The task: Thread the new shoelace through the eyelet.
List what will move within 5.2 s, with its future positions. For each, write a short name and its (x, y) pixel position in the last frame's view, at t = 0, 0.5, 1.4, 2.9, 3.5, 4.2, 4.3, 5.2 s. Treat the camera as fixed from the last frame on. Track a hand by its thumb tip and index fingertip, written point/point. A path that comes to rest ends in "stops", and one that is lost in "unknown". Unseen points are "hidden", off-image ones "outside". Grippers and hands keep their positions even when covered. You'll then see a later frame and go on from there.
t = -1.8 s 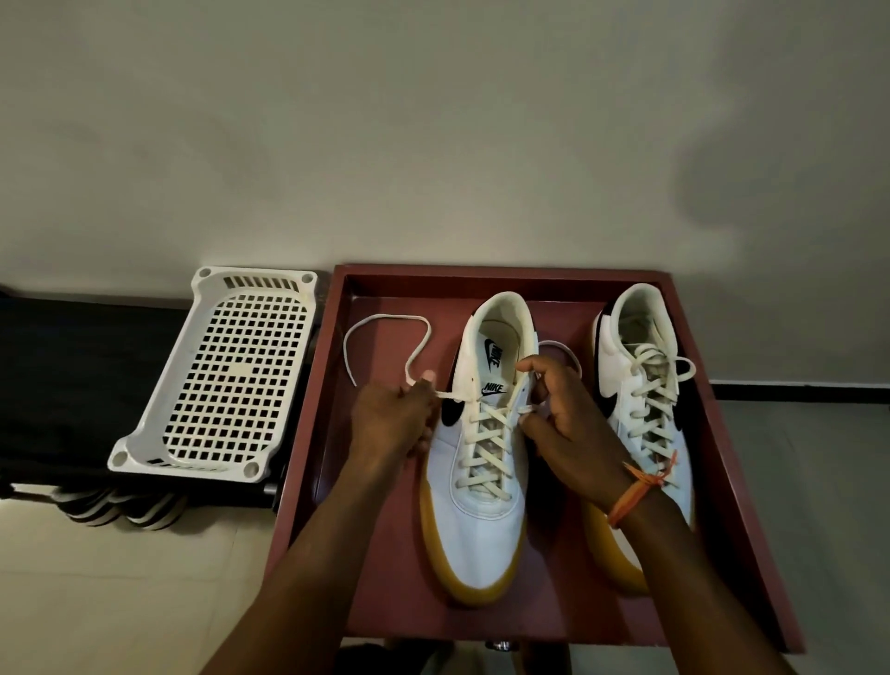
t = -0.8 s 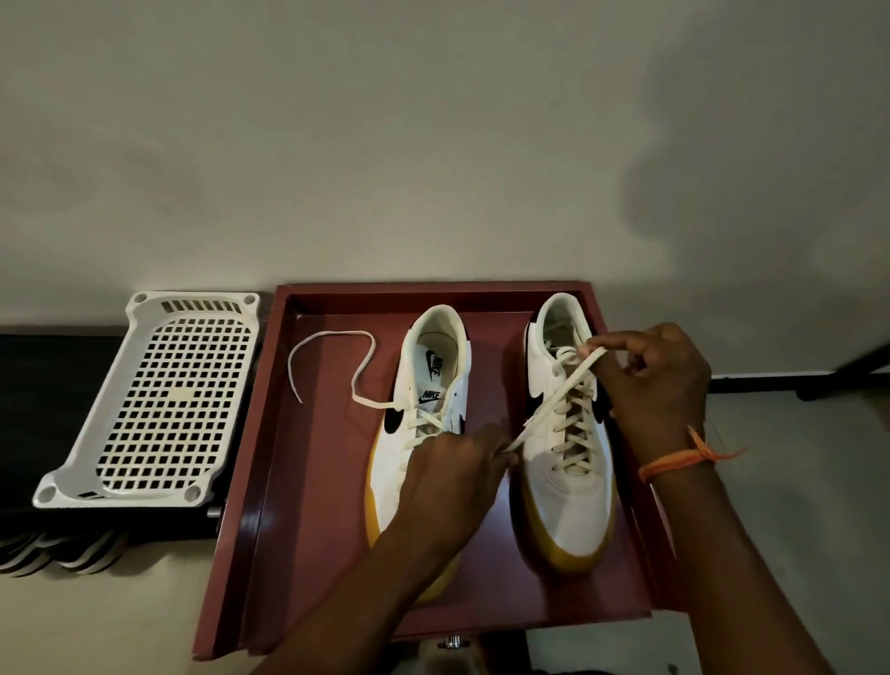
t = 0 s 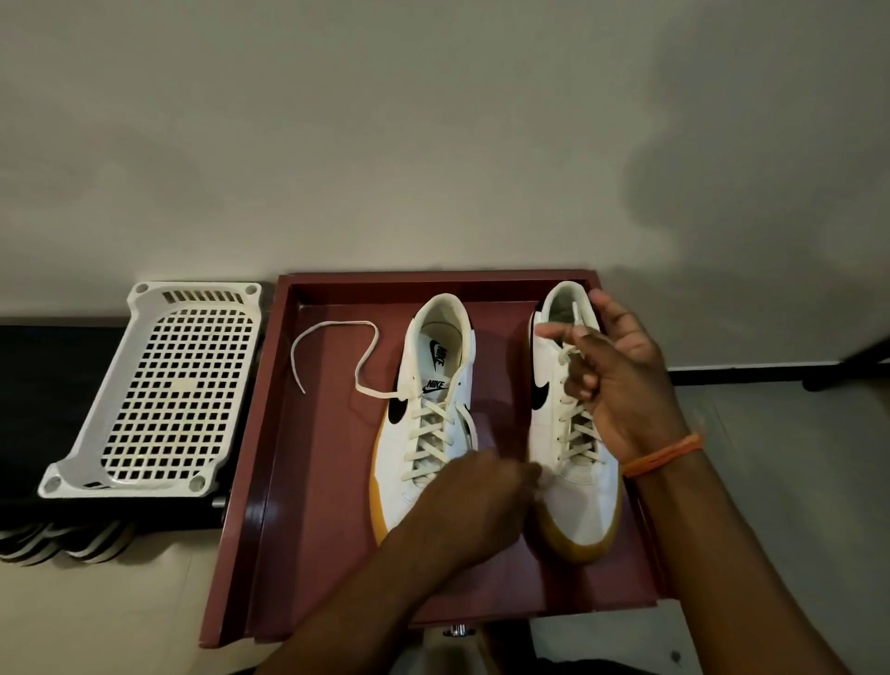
white sneaker with tan sole: (424, 431) (428, 447) (433, 459) stops
left hand: (534, 478)/(535, 482) (437, 381)/(425, 391) (420, 396)/(427, 400) (421, 379)/(420, 401) (433, 379)/(419, 409) (416, 370)/(414, 398) (407, 359)/(410, 385) (417, 431)/(408, 433)
right hand: (573, 331)/(582, 294) (463, 383)/(465, 369) (430, 395)/(435, 389) (440, 383)/(435, 375) (461, 372)/(443, 366) (477, 386)/(457, 386) (480, 383)/(458, 388) (451, 402)/(467, 411)

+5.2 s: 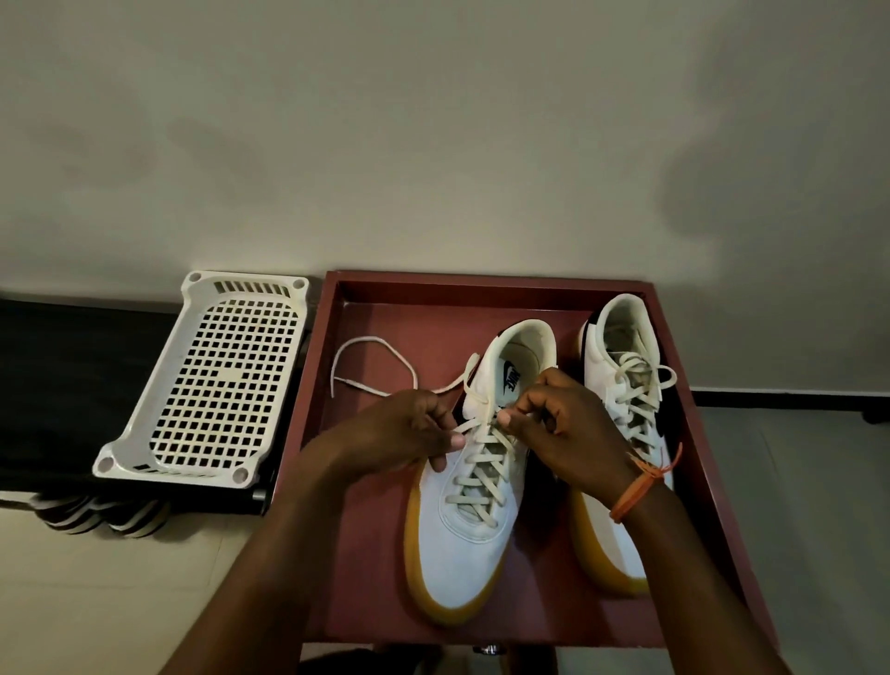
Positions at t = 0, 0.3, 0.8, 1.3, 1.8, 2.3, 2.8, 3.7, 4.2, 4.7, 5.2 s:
white shoelace: (484, 434) (486, 427) (492, 416) (492, 413) (496, 446) (499, 428) (496, 431) (502, 441) (505, 442) (511, 433) (503, 437)
left hand: (465, 442)/(454, 443) (482, 379)/(500, 360) (435, 401)/(432, 405) (395, 340)/(384, 381) (537, 410)/(536, 402) (510, 399)/(504, 381) (488, 384)/(485, 394) (518, 403)/(531, 412) (518, 403)/(524, 407) (519, 406)/(516, 406) (518, 408)/(518, 416)
right hand: (500, 415)/(517, 425) (492, 418)/(480, 361) (591, 355)/(568, 350) (597, 374)/(586, 392) (530, 385)/(524, 410) (540, 399)/(530, 400) (557, 396)/(550, 401) (547, 417)/(546, 411) (533, 429)/(540, 420) (651, 384)/(649, 396) (530, 420)/(541, 421)

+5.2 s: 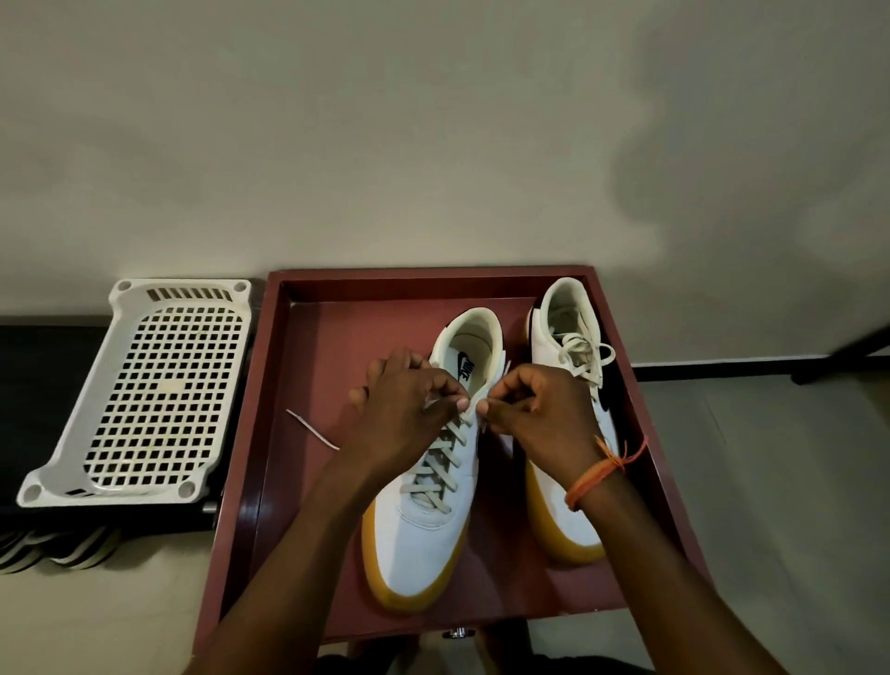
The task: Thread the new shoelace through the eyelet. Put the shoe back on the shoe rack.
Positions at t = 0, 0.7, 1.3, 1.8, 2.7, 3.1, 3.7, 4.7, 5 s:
white shoelace: (455, 425) (453, 427) (454, 408) (453, 408) (444, 399) (447, 327) (448, 363) (449, 373) (445, 409)
left hand: (467, 395)/(467, 403) (468, 395)/(477, 403) (427, 392)/(467, 379) (424, 388)/(453, 365) (417, 365)/(428, 354) (454, 226)/(465, 202) (446, 330)/(437, 343) (437, 312)/(442, 310) (441, 332)/(465, 318)
right hand: (480, 405)/(490, 405) (479, 410)/(486, 403) (556, 378)/(557, 352) (548, 353)/(550, 375) (553, 325)/(540, 325) (497, 237)/(490, 202) (462, 339)/(465, 327) (493, 343)/(481, 337) (478, 324)/(454, 329)

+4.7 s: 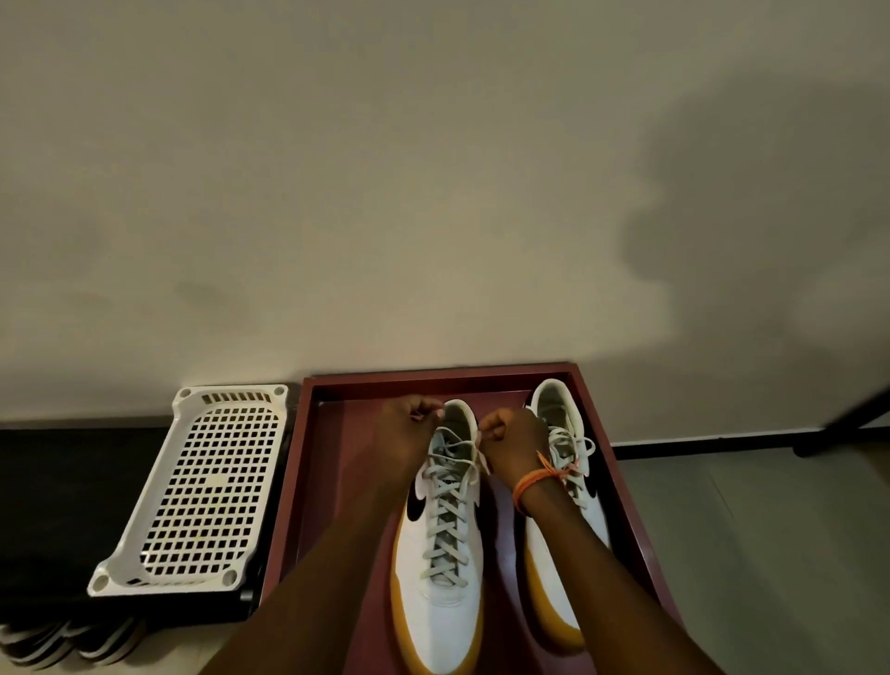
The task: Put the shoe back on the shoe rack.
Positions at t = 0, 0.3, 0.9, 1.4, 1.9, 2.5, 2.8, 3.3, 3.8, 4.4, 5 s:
white sneaker with tan sole: (442, 540) (442, 540) (443, 540) (449, 532) (436, 529) (454, 481) (488, 480) (530, 545) (532, 542) (510, 565) outside
white sneaker with tan sole: (570, 508) (570, 508) (559, 506) (528, 524) (524, 538) (493, 558) (469, 551) (445, 549) (444, 535) (414, 527) outside
white shoelace: (452, 466) (449, 499) (452, 499) (449, 491) (443, 474) (477, 455) (508, 475) (531, 536) (536, 540) (511, 548) outside
left hand: (441, 415)/(445, 412) (444, 432)/(464, 418) (447, 432)/(472, 428) (478, 559)/(421, 488) (577, 594)/(435, 502) (470, 599)/(441, 454) (404, 540)/(376, 505) (431, 565)/(444, 547) (461, 626)/(459, 573) (434, 617)/(421, 550) outside
right hand: (488, 439)/(478, 434) (475, 424)/(455, 429) (524, 478)/(585, 438) (481, 541)/(556, 457) (526, 461)/(511, 408) (544, 479)/(542, 457) (526, 531)/(531, 509) (494, 633)/(521, 608) outside/(471, 622) outside/(428, 620) outside

